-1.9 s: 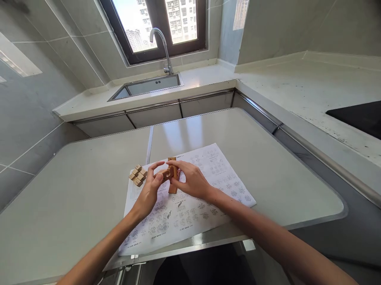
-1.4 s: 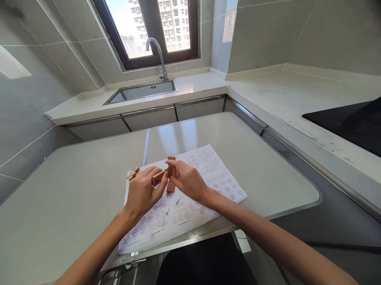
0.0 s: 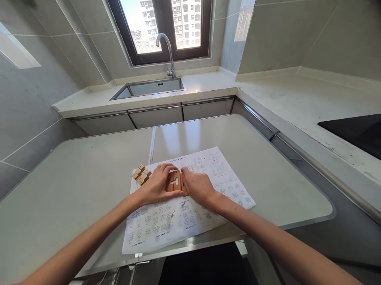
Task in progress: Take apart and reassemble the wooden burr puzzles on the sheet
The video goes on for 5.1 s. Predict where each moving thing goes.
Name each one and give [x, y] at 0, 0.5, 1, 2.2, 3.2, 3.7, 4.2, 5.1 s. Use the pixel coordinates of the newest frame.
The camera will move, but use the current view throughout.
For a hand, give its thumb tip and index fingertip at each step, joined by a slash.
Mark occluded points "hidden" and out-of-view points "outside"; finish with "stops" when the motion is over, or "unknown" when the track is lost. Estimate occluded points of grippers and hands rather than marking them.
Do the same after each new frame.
brown notched wooden slat marked 3: [170, 182] [166, 195] [126, 208] [120, 197] stops
brown wooden slat with C-shaped slot: [177, 181] [171, 194] [131, 203] [126, 189] stops
brown wooden slat with closed oval slot: [183, 184] [179, 192] [138, 197] [132, 181] stops
left hand: [183, 194]/[180, 172] [183, 207]/[181, 180] [144, 205]/[134, 188] [122, 165]/[121, 165] [126, 163]/[127, 165] [126, 164]/[127, 166] [125, 164]/[127, 166] [132, 172]/[130, 169]
right hand: [185, 180]/[184, 176] [188, 178]/[185, 175] [188, 180]/[184, 179] [186, 181]/[184, 184] [185, 180]/[182, 182] [184, 180]/[181, 182] [183, 182]/[181, 184] [194, 172]/[193, 176]

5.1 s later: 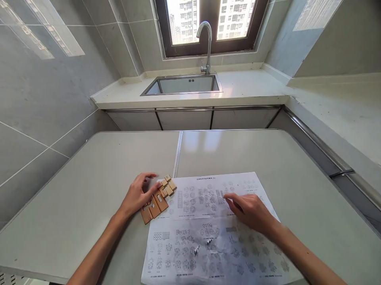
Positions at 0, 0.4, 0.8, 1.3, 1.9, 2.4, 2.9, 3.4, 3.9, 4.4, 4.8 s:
pale notched wooden block: [163, 190] [164, 191] [164, 190] [186, 197] [211, 209] [208, 205] [209, 205] [208, 205] [216, 212] [219, 214] [218, 210]
pale notched wooden block: [167, 187] [168, 187] [169, 187] [192, 197] [220, 211] [222, 222] stops
pale notched wooden block: [171, 183] [171, 183] [172, 183] [196, 193] [223, 208] [224, 205] [227, 206] [222, 203] [222, 214] [221, 209] [218, 204]
left hand: [160, 183]/[157, 177] [176, 196]/[169, 176] [175, 191]/[169, 176] [197, 205]/[195, 184] [222, 230]/[221, 193] [217, 225]/[214, 195] [217, 223]/[213, 195] [217, 221]/[212, 197] [227, 231]/[221, 207] [229, 235]/[223, 203] [228, 232]/[218, 199]
right hand: [229, 201]/[225, 202] [232, 203]/[228, 204] [232, 203]/[228, 204] [232, 203]/[228, 204] [231, 214]/[227, 202] [228, 216]/[227, 210] [224, 219]/[224, 197] [227, 207]/[222, 200] [220, 220]/[224, 213] [223, 213]/[226, 209] [225, 207]/[225, 205]

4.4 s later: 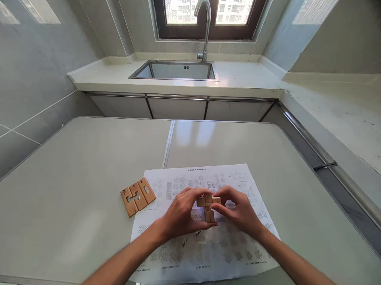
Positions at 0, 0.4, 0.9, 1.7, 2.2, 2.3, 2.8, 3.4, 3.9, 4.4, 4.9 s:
pale notched wooden block: [208, 206] [207, 202] [207, 203] [199, 189] [207, 200] [207, 201] [207, 208] [207, 209] [207, 201] [209, 206] [219, 184]
pale notched wooden block: [212, 217] [212, 217] [212, 217] [207, 200] [215, 204] [215, 204] [214, 206] [213, 208] [211, 202] [214, 208] [219, 188]
pale notched wooden block: [210, 201] [207, 196] [206, 196] [198, 185] [207, 194] [207, 195] [208, 200] [208, 201] [206, 197] [207, 201] [220, 182]
left hand: [216, 227]/[212, 194] [216, 224]/[207, 191] [215, 225]/[207, 190] [209, 201]/[199, 178] [214, 221]/[210, 188] [214, 222]/[210, 188] [214, 223]/[215, 194] [214, 223]/[215, 196] [215, 222]/[211, 189] [212, 212]/[215, 193] [210, 209]/[211, 183]
right hand: [211, 204]/[215, 200] [214, 199]/[214, 197] [214, 198]/[215, 198] [209, 208]/[207, 201] [218, 204]/[220, 193] [218, 203]/[220, 194] [216, 207]/[219, 196] [216, 211]/[218, 198] [214, 202]/[211, 196] [216, 200]/[211, 203] [225, 184]/[223, 183]

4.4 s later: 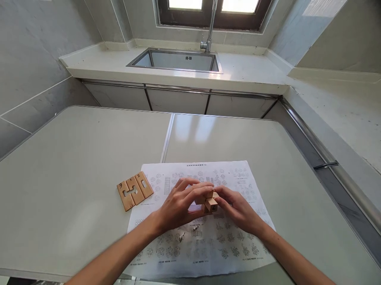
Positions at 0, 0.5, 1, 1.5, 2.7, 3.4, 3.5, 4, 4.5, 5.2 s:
brown notched wooden slat marked 3: [125, 196] [125, 196] [125, 196] [125, 196] hidden [172, 192] [170, 191] [182, 180] [198, 189] [203, 193]
brown wooden slat with C-shaped slot: [135, 190] [135, 190] [135, 190] [135, 190] [178, 201] [199, 199] stops
brown wooden slat with closed oval slot: [144, 184] [144, 184] [144, 184] [144, 184] [186, 195] [209, 197] [209, 197] [216, 193] stops
pale notched wooden block: [208, 202] [218, 180] [234, 166] stops
pale notched wooden block: [213, 204] [219, 184] [232, 169] stops
pale notched wooden block: [206, 197] [219, 178] [236, 165] stops
left hand: [211, 209]/[214, 190] [208, 205]/[211, 179] [205, 203]/[211, 188] [173, 197]/[176, 180] [186, 208]/[188, 178] [184, 198]/[174, 184] [179, 195]/[166, 186] [179, 184]/[176, 188] [197, 184]/[188, 194] [197, 187]/[189, 197]
right hand: [215, 197]/[209, 200] [224, 180]/[222, 179] [239, 168]/[240, 166] [238, 169]/[241, 167] [225, 188]/[221, 188] [207, 210]/[204, 184] [208, 208]/[205, 184] [210, 205]/[218, 181] [211, 214]/[221, 182] [211, 219]/[218, 176]

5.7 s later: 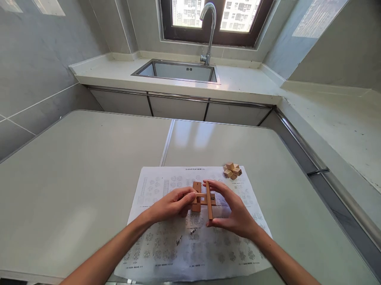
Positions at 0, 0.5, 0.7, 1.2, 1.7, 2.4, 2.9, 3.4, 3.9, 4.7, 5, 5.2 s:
brown notched wooden slat marked 3: [202, 199] [210, 206] [210, 203] [200, 182] [198, 178] [195, 175] [194, 175] [195, 177] [203, 187] [200, 187] [199, 187] [202, 193]
brown wooden slat with C-shaped slot: [196, 200] [196, 200] [196, 200] [196, 200] [200, 206] [215, 185] [216, 184] [222, 191] [216, 212] [210, 205] [209, 204] [204, 207]
brown wooden slat with closed oval slot: [209, 202] [204, 208] [204, 205] [197, 188] [197, 187] [194, 184] [193, 183] [195, 186] [199, 195] [196, 197] [196, 197] [204, 205]
left hand: [198, 194]/[195, 206] [201, 199]/[205, 208] [201, 197]/[202, 207] [195, 187]/[200, 194] [197, 190]/[202, 196] [196, 188]/[201, 190] [195, 187]/[201, 187] [197, 190]/[202, 191] [204, 201]/[207, 201] [203, 206]/[208, 214] [203, 204]/[212, 206] [207, 215]/[214, 220]
right hand: [205, 224]/[208, 182] [201, 231]/[203, 188] [202, 233]/[209, 182] [199, 219]/[198, 187] [200, 211]/[199, 188] [219, 196]/[218, 176] [221, 192]/[215, 180] [227, 192]/[219, 189] [220, 208]/[212, 205] [219, 202]/[213, 202] [218, 199]/[213, 199] [214, 201]/[209, 201]

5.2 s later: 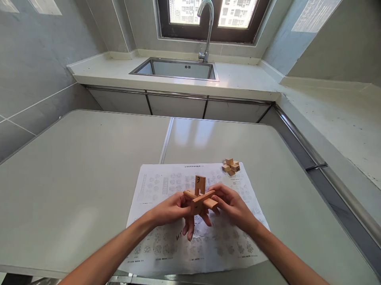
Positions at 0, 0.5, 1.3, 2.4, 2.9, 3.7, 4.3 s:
brown notched wooden slat marked 3: [200, 188] [199, 193] [202, 185] [204, 186] [206, 188] [202, 193] [204, 200]
brown wooden slat with C-shaped slot: [202, 202] [202, 205] [202, 196] [203, 198] [203, 201] [192, 201] [192, 209]
brown wooden slat with closed oval slot: [202, 200] [203, 205] [205, 200] [206, 200] [204, 201] [198, 202] [200, 210]
left hand: [204, 210]/[212, 215] [204, 219]/[206, 226] [204, 208]/[198, 223] [202, 207]/[203, 197] [201, 209]/[204, 180] [201, 203]/[200, 186] [202, 212]/[202, 191]
right hand: [212, 196]/[208, 196] [211, 201]/[207, 204] [213, 195]/[212, 203] [213, 198]/[212, 205] [212, 203]/[208, 207] [206, 206]/[201, 209] [205, 206]/[202, 211]

